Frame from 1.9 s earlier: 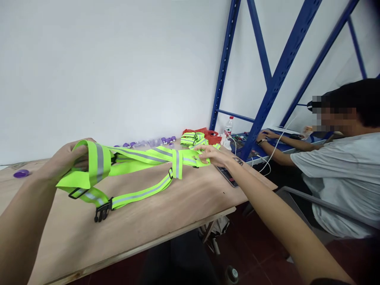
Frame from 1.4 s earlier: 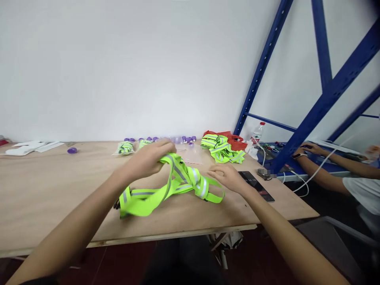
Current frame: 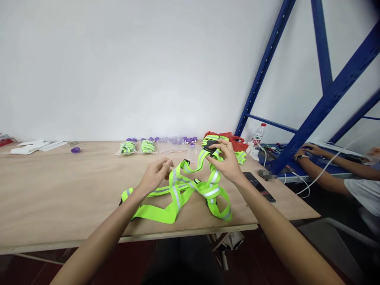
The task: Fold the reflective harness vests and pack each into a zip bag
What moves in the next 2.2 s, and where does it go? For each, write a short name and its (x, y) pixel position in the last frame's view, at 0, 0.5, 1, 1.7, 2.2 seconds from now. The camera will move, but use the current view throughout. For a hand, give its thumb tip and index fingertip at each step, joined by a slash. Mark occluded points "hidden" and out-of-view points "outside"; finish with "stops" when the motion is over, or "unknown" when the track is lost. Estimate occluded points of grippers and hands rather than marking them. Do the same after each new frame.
neon green reflective harness vest: (185, 186) (187, 190) (186, 189) (177, 186) (177, 189)
left hand: (173, 163)/(173, 169) (187, 167)/(186, 161) (190, 167)/(187, 162) (198, 153)/(198, 144) (187, 151)/(188, 142)
right hand: (206, 156)/(208, 149) (210, 169)/(203, 154) (210, 166)/(209, 147) (199, 164)/(203, 145) (195, 164)/(200, 164)

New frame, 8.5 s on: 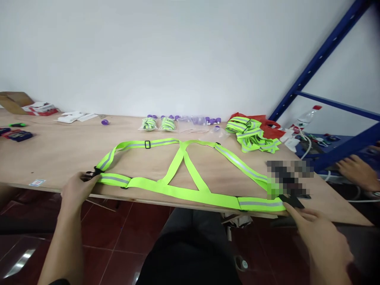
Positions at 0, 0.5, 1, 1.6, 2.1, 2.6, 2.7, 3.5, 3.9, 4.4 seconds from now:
neon green reflective harness vest: (183, 173) (185, 171) (194, 174) (197, 171) (198, 171) (199, 170) (200, 170) (199, 171) (199, 169) (199, 175)
left hand: (101, 174)/(90, 178) (106, 152)/(94, 146) (198, 206)/(198, 193) (193, 198)/(195, 188) (193, 195)/(196, 186) (197, 195)/(198, 186) (199, 194)/(200, 184) (164, 188)/(166, 173) (159, 184)/(162, 171) (163, 194)/(167, 175)
right hand: (287, 206)/(298, 211) (285, 187)/(297, 192) (207, 202)/(210, 198) (220, 201)/(219, 189) (224, 199)/(222, 186) (216, 198)/(216, 185) (214, 198)/(214, 183) (249, 198)/(245, 187) (250, 196)/(244, 183) (252, 197)/(247, 190)

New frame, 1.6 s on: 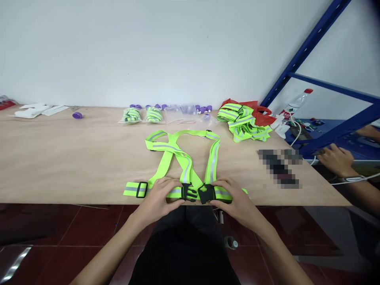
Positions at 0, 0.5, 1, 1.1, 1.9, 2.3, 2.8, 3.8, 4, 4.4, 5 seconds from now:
left hand: (183, 199)/(184, 187) (182, 196)/(185, 186) (187, 195)/(187, 185) (188, 194)/(189, 183) (148, 192)/(151, 174) (142, 188)/(146, 172) (147, 199)/(151, 177) (184, 210)/(182, 181) stops
right hand: (212, 198)/(210, 185) (216, 196)/(213, 182) (207, 196)/(207, 182) (205, 196)/(205, 180) (242, 193)/(238, 181) (242, 191)/(237, 176) (245, 192)/(239, 183) (180, 132)/(174, 132) (185, 132)/(176, 124) (171, 153)/(167, 157) unknown

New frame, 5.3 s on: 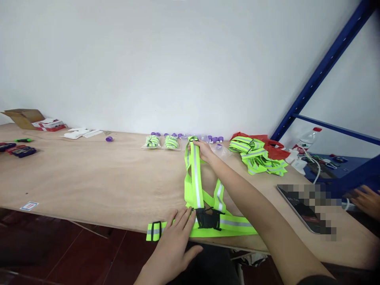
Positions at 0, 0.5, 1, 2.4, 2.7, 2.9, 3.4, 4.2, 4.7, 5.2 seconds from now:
left hand: (197, 244)/(199, 211) (189, 186)/(188, 183) (197, 148)/(198, 137) (186, 235)/(190, 210) (166, 240)/(181, 215) (151, 238)/(173, 217) (169, 176)/(168, 168) (191, 141)/(192, 139) (191, 152)/(192, 143) unknown
right hand: (191, 140)/(192, 141) (200, 137)/(199, 140) (201, 139)/(204, 144) (212, 161)/(216, 160) (223, 156)/(226, 157) (228, 158)/(228, 156) (234, 166)/(229, 160) (206, 144)/(206, 142) (210, 159)/(210, 148) (256, 274)/(255, 254)

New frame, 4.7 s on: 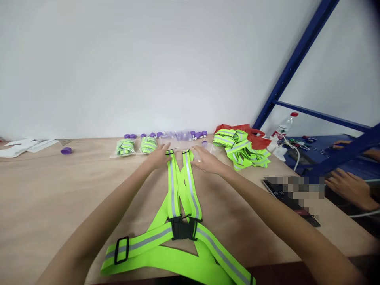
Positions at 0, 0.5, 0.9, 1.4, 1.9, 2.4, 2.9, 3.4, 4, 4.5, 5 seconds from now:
neon green reflective harness vest: (183, 212) (181, 216) (180, 221) (184, 218) (190, 220) (191, 225) (189, 228) (189, 228) (188, 232) (187, 234) (196, 218)
right hand: (193, 162)/(192, 149) outside/(247, 264) outside/(242, 258) (255, 238)/(244, 217) (265, 249)/(250, 226) (267, 257)/(255, 227) outside/(158, 277) outside/(160, 280) outside/(161, 278) outside/(160, 272) outside/(169, 275)

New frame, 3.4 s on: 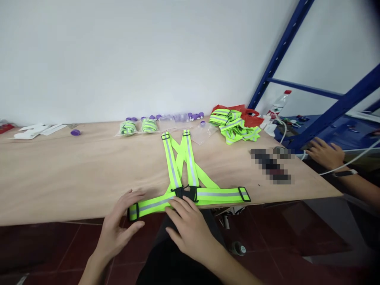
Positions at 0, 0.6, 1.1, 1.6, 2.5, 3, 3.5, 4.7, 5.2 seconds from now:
neon green reflective harness vest: (185, 180) (183, 182) (182, 181) (190, 176) (189, 176) (189, 175) (187, 175) (180, 171) (182, 172)
left hand: (145, 216)/(145, 197) (136, 212)/(131, 196) (137, 197)/(133, 190) (205, 198)/(215, 193) (199, 210)/(204, 189) (202, 212)/(201, 189) (201, 212)/(200, 189) (176, 206)/(181, 189) (180, 210)/(183, 189)
right hand: (166, 228)/(163, 211) (171, 223)/(164, 210) (173, 223)/(163, 206) (172, 227)/(170, 214) (243, 204)/(235, 188) (244, 203)/(230, 188) (228, 184)/(221, 168) (179, 198)/(157, 183) (189, 200)/(184, 181)

